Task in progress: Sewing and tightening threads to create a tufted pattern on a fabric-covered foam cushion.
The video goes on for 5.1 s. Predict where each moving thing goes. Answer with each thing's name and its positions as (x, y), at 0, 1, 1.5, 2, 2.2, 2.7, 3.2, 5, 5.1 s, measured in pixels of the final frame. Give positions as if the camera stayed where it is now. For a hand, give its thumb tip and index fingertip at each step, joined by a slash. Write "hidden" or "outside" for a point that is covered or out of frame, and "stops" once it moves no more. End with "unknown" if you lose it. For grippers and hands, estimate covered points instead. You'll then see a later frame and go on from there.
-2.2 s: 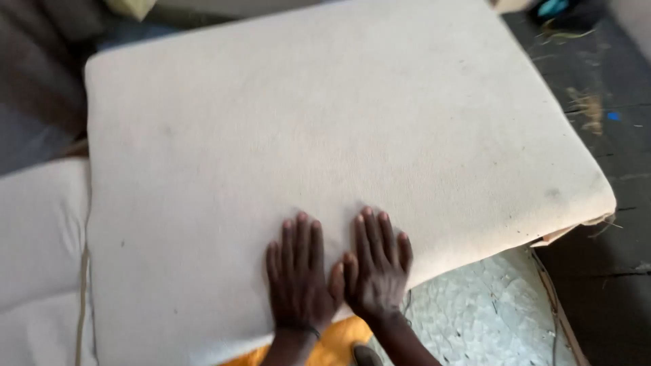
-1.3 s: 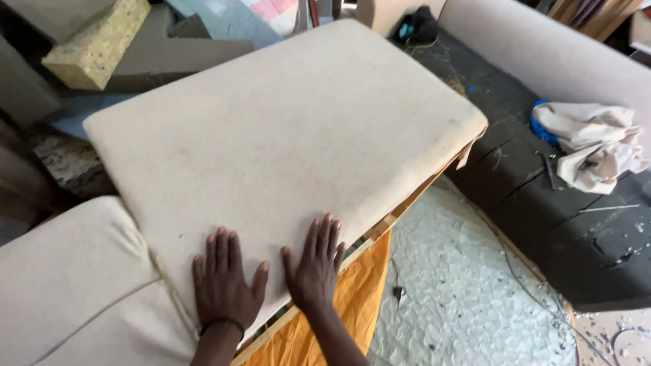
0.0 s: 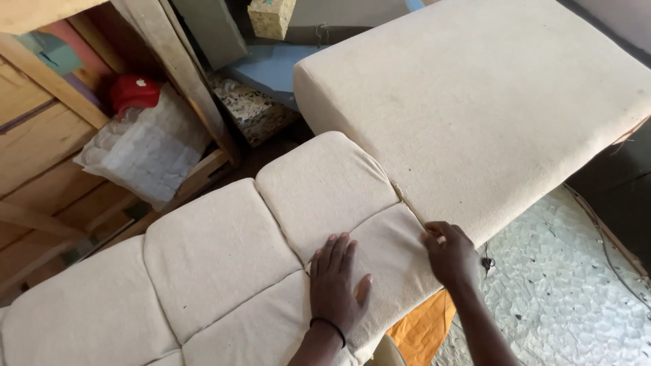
white thread: hidden hidden hidden hidden hidden hidden outside (244, 336) (249, 336)
left hand: (369, 277)/(355, 242) (419, 206)/(376, 189) (407, 241)/(379, 218) (313, 354)/(289, 344) outside outside outside (162, 351)/(163, 349) (183, 346)/(185, 342)

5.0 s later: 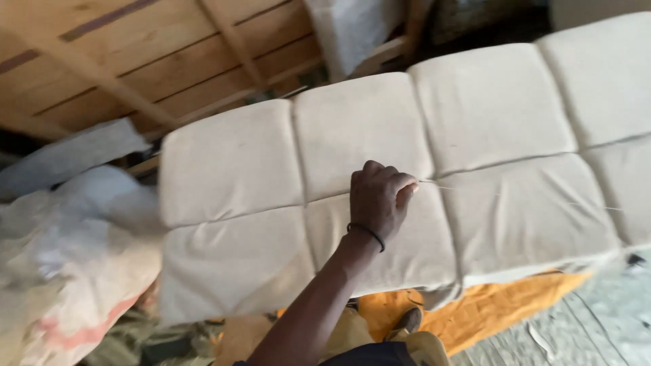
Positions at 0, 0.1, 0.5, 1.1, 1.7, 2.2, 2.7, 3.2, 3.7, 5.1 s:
cream tufted cushion cover: (422, 168) (422, 168) (422, 168) (422, 168) (422, 168) (422, 168) (422, 168) (422, 168) (422, 168) (262, 176)
white thread: (529, 198) (522, 202) (272, 259) stops
left hand: (413, 189)/(412, 188) (430, 192)/(428, 191) (422, 208)/(409, 175) (205, 249)/(198, 232) (198, 240)/(203, 242) (190, 245)/(204, 235) (217, 249)/(213, 224) (224, 243)/(210, 222) (223, 233)/(212, 221) (293, 190)/(285, 201)

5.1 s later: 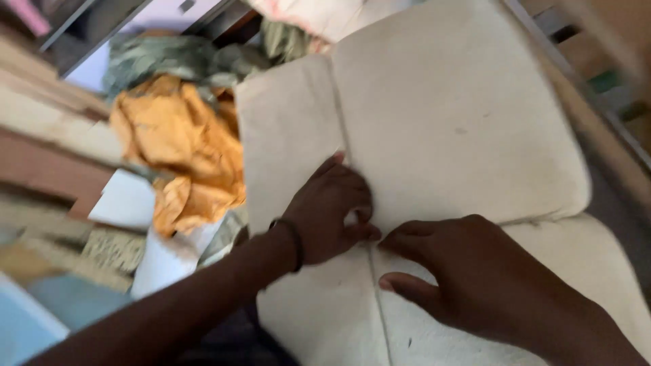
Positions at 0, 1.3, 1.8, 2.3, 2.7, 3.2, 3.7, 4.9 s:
cream tufted cushion cover: (417, 173) (400, 213) (360, 210) (360, 210) (348, 229) (330, 191) (332, 184) (364, 168)
left hand: (377, 237)/(360, 226) (307, 128)/(322, 121) (259, 76)/(287, 49) (249, 85)/(275, 67) (271, 79)/(268, 70) (265, 72)/(275, 75) (271, 81)/(280, 84) (323, 47)/(335, 40)
right hand: (380, 284)/(381, 259) (324, 203)/(350, 182) (253, 96)/(289, 66) (230, 111)/(254, 100) (233, 116)/(238, 119) (229, 37)/(239, 64) (239, 27)/(248, 63) (295, 46)/(289, 83)

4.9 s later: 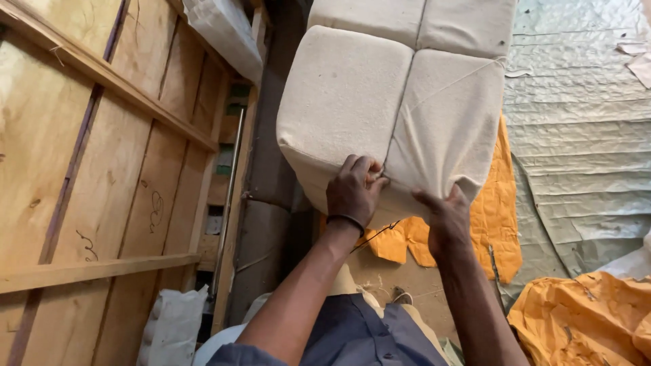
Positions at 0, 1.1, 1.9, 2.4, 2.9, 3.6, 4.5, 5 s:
cream tufted cushion cover: (402, 91) (403, 97) (399, 107) (405, 96) (405, 82) (399, 92) (409, 67) (419, 51)
white thread: (448, 84) (448, 84) (448, 84) (448, 84) (448, 84) (448, 84) (455, 115) (461, 110)
left hand: (388, 182)/(378, 171) (378, 176)/(376, 170) (378, 159)/(386, 162) (382, 158)/(389, 153) (385, 149)/(389, 145) (393, 134)/(394, 137) (398, 131)/(400, 130) (405, 123)/(401, 123)
right hand: (410, 190)/(429, 179) (439, 196)/(455, 185) (490, 200)/(518, 202) (342, 203)/(363, 180) (341, 191)/(376, 166) (348, 206)/(369, 192) (440, 157)/(436, 150) (424, 158)/(413, 126)

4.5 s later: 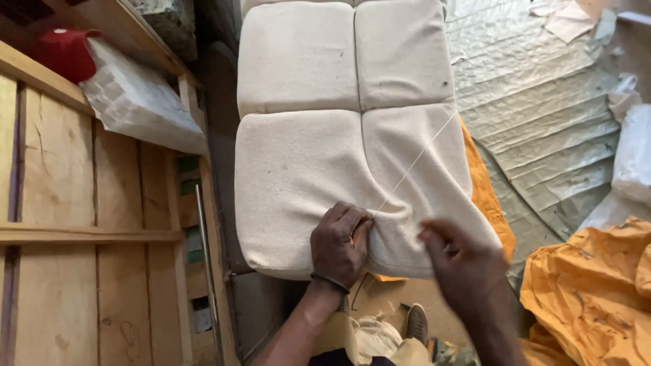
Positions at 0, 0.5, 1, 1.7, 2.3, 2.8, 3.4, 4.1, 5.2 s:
cream tufted cushion cover: (356, 132) (361, 114) (364, 103) (361, 108) (365, 106) (362, 83) (354, 91) (348, 86) (355, 74)
white thread: (417, 160) (421, 150) (409, 136) (415, 148) (399, 118) (421, 129) (419, 112) (420, 100) (419, 92)
left hand: (367, 218)/(369, 217) (371, 204)/(367, 206) (361, 194)/(358, 193) (362, 192)/(358, 193) (368, 191)/(365, 190) (385, 195)/(384, 190) (252, 132)/(247, 115) (377, 128)/(365, 104) (372, 119)/(372, 106)
right hand: (420, 237)/(413, 227) (404, 247)/(382, 212) (383, 246)/(363, 207) (373, 248)/(363, 236) (378, 189)/(367, 163) (375, 157)/(371, 157) (366, 129)/(379, 116) (382, 103)/(387, 110) (383, 107)/(391, 113)

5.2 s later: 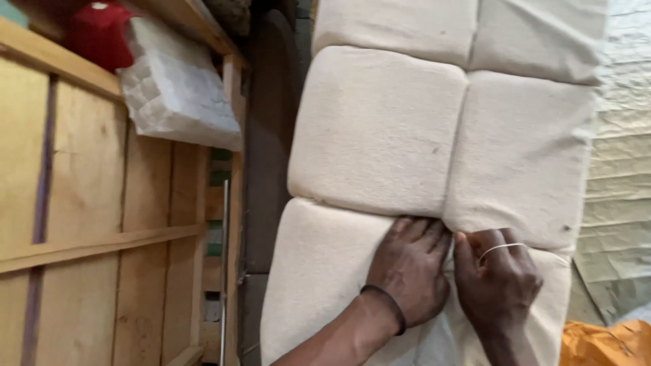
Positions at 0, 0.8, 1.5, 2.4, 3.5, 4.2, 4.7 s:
cream tufted cushion cover: (437, 183) (436, 194) (436, 179) (427, 144) (436, 154) (437, 142) (428, 170)
white thread: (519, 245) (500, 268) (474, 300) stops
left hand: (446, 271)/(450, 245) (316, 222)/(323, 202) (358, 222)/(360, 224) (327, 208)/(324, 220) (360, 243)/(336, 209) (428, 240)/(413, 216) (433, 237)/(429, 242)
right hand: (461, 235)/(470, 246) (549, 275)/(578, 321) (341, 214)/(330, 202) (399, 235)/(389, 218) (426, 231)/(428, 228) (455, 228)/(460, 240) (479, 250)/(478, 224)

